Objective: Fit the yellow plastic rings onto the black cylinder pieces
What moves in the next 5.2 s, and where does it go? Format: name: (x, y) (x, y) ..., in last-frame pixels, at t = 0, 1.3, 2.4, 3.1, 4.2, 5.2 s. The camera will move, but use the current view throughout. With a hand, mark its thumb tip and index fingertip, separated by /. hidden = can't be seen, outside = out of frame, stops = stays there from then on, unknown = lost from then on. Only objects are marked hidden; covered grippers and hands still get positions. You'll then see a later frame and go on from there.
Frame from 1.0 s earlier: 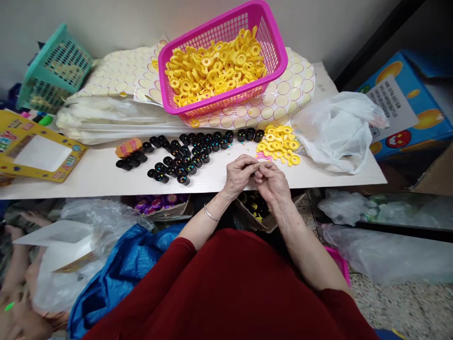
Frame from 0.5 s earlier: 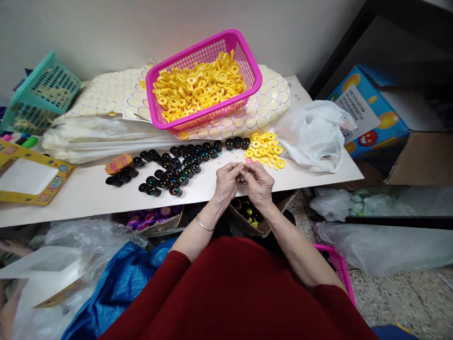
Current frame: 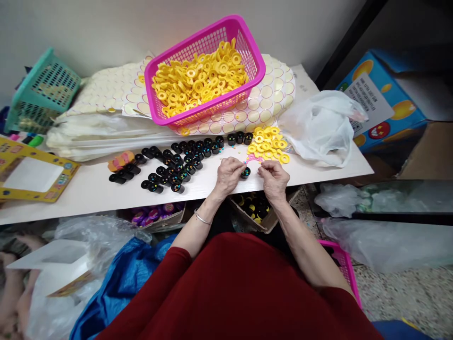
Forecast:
black cylinder piece: (245, 174) (248, 174) (251, 177) (247, 175) (246, 176) (279, 228)
yellow plastic ring with handle: (285, 159) hidden (252, 173) (249, 171) (249, 174) (293, 236)
left hand: (246, 165)/(245, 169) (250, 168)/(249, 175) (253, 165)/(252, 170) (247, 165)/(249, 169) (256, 184)/(254, 171) (297, 245)/(299, 226)
right hand: (260, 167)/(262, 167) (273, 159)/(273, 160) (249, 178)/(248, 170) (246, 174)/(247, 171) (248, 168)/(250, 173) (298, 230)/(292, 223)

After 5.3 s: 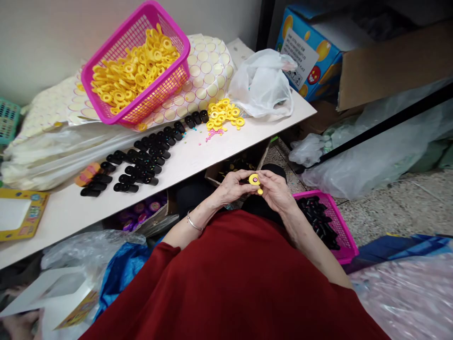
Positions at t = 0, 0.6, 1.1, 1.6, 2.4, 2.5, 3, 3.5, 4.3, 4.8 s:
black cylinder piece: (151, 180) (151, 180) (151, 180) (151, 180) (151, 180) (151, 181) (151, 184) (206, 153) (212, 150) (213, 149)
left hand: (261, 188)/(262, 176) (257, 186)/(256, 174) (257, 181)/(255, 170) (258, 183)/(258, 177) (186, 167)/(177, 164) (164, 170)/(148, 173) (158, 181)/(149, 183) (211, 156)/(207, 151) (218, 153)/(212, 148) (219, 153)/(212, 147)
right hand: (258, 175)/(256, 175) (249, 174)/(248, 174) (252, 167)/(251, 169) (251, 184)/(250, 170) (238, 177)/(236, 171) (236, 174)/(235, 168) (232, 142)/(230, 144) (228, 133)/(226, 135) (223, 140)/(222, 143) (224, 141)/(223, 143)

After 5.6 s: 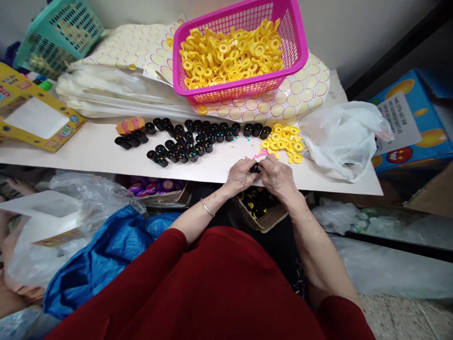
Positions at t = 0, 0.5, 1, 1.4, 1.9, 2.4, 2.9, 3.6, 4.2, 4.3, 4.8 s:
yellow plastic ring with handle: (297, 158) (297, 158) (297, 158) (297, 158) (297, 158) (297, 158) (297, 158) (299, 156) (300, 155) (301, 157) (280, 162)
left hand: (256, 173)/(258, 166) (257, 173)/(258, 166) (257, 172)/(257, 167) (259, 173)/(258, 165) (260, 174)/(258, 166) (254, 172)/(257, 166) (255, 173)/(257, 166) (261, 173)/(258, 165) (259, 174)/(257, 164) (260, 175)/(257, 164) (266, 175)/(259, 163)
right hand: (263, 167)/(259, 169) (262, 165)/(259, 172) (263, 168)/(258, 169) (264, 166)/(259, 168) (292, 158)/(291, 157) (258, 164)/(255, 167) (261, 167)/(256, 173) (281, 161)/(276, 162) (294, 156)/(297, 153) (295, 157)/(300, 152) (277, 165)/(278, 158)

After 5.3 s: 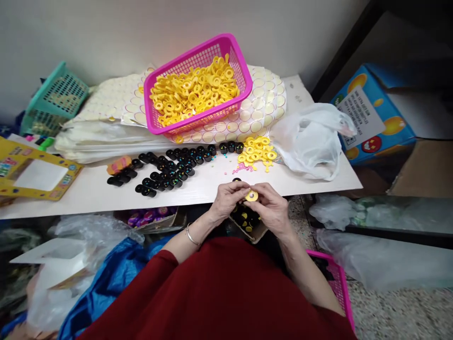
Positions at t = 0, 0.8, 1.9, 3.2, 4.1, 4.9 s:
black cylinder piece: (247, 198) (234, 183) (238, 187) (239, 190) (244, 200) hidden
yellow plastic ring with handle: (251, 195) (236, 180) (238, 182) (240, 186) (248, 198) hidden
left hand: (251, 190)/(249, 187) (225, 179)/(226, 178) (238, 180)/(242, 179) (245, 192)/(246, 185) (250, 201)/(253, 199) (194, 169)/(187, 167)
right hand: (245, 201)/(247, 189) (231, 184)/(234, 180) (237, 175)/(237, 179) (240, 191)/(247, 191) (239, 202)/(243, 193) (248, 215)/(247, 214)

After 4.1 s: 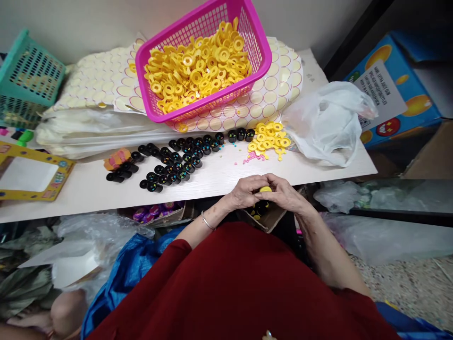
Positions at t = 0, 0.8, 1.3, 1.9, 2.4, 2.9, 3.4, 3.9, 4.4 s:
black cylinder piece: (196, 162) hidden hidden (233, 172) (234, 173) (237, 172) (244, 169) (248, 169) (247, 175)
yellow plastic ring with handle: hidden hidden hidden hidden hidden hidden hidden (261, 164) (250, 173)
left hand: (268, 193)/(269, 190) (202, 161)/(193, 159) (206, 162)/(200, 159) (241, 174)/(233, 164) (237, 175)/(239, 170) (245, 176)/(240, 170) (254, 176)/(247, 166) (255, 174)/(246, 159) (251, 169)/(248, 168)
right hand: (256, 194)/(258, 185) (258, 205)/(256, 203) (249, 177)/(246, 180) (238, 163)/(236, 167) (237, 169)/(235, 172) (246, 167)/(245, 166) (265, 153)/(265, 155) (269, 163)/(270, 170) (245, 180)/(245, 168)

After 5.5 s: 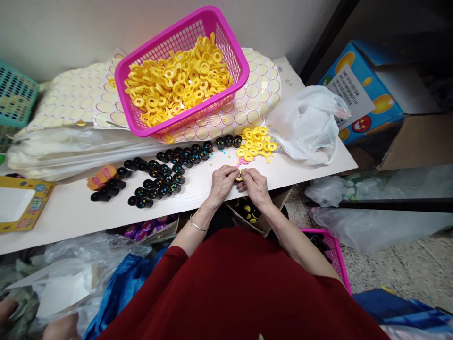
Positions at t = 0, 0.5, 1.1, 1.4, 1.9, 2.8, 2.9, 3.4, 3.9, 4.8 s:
black cylinder piece: (239, 180) (239, 181) (240, 182) (253, 191) hidden hidden hidden hidden hidden hidden
yellow plastic ring with handle: (239, 177) (240, 177) (243, 178) (258, 189) (275, 209) (253, 210) hidden hidden hidden hidden
black cylinder piece: (220, 143) (220, 143) (220, 143) (220, 143) (220, 143) (220, 143) (220, 143) (224, 154) (228, 165) (248, 177)
left hand: (240, 171)/(241, 173) (240, 168)/(240, 173) (253, 185)/(245, 177) (265, 197)/(261, 188) (278, 210)/(274, 212) (246, 178)/(249, 171) (228, 157)/(228, 152) (220, 146)/(222, 142) (229, 170)/(230, 163) (249, 183)/(250, 175)
right hand: (241, 171)/(238, 172) (239, 167)/(240, 174) (252, 168)/(245, 175) (272, 197)/(262, 185) (272, 216)/(267, 197) (250, 213)/(248, 203) (250, 211)/(249, 206) (257, 171)/(252, 169) (248, 160)/(247, 156) (260, 176)/(259, 178)

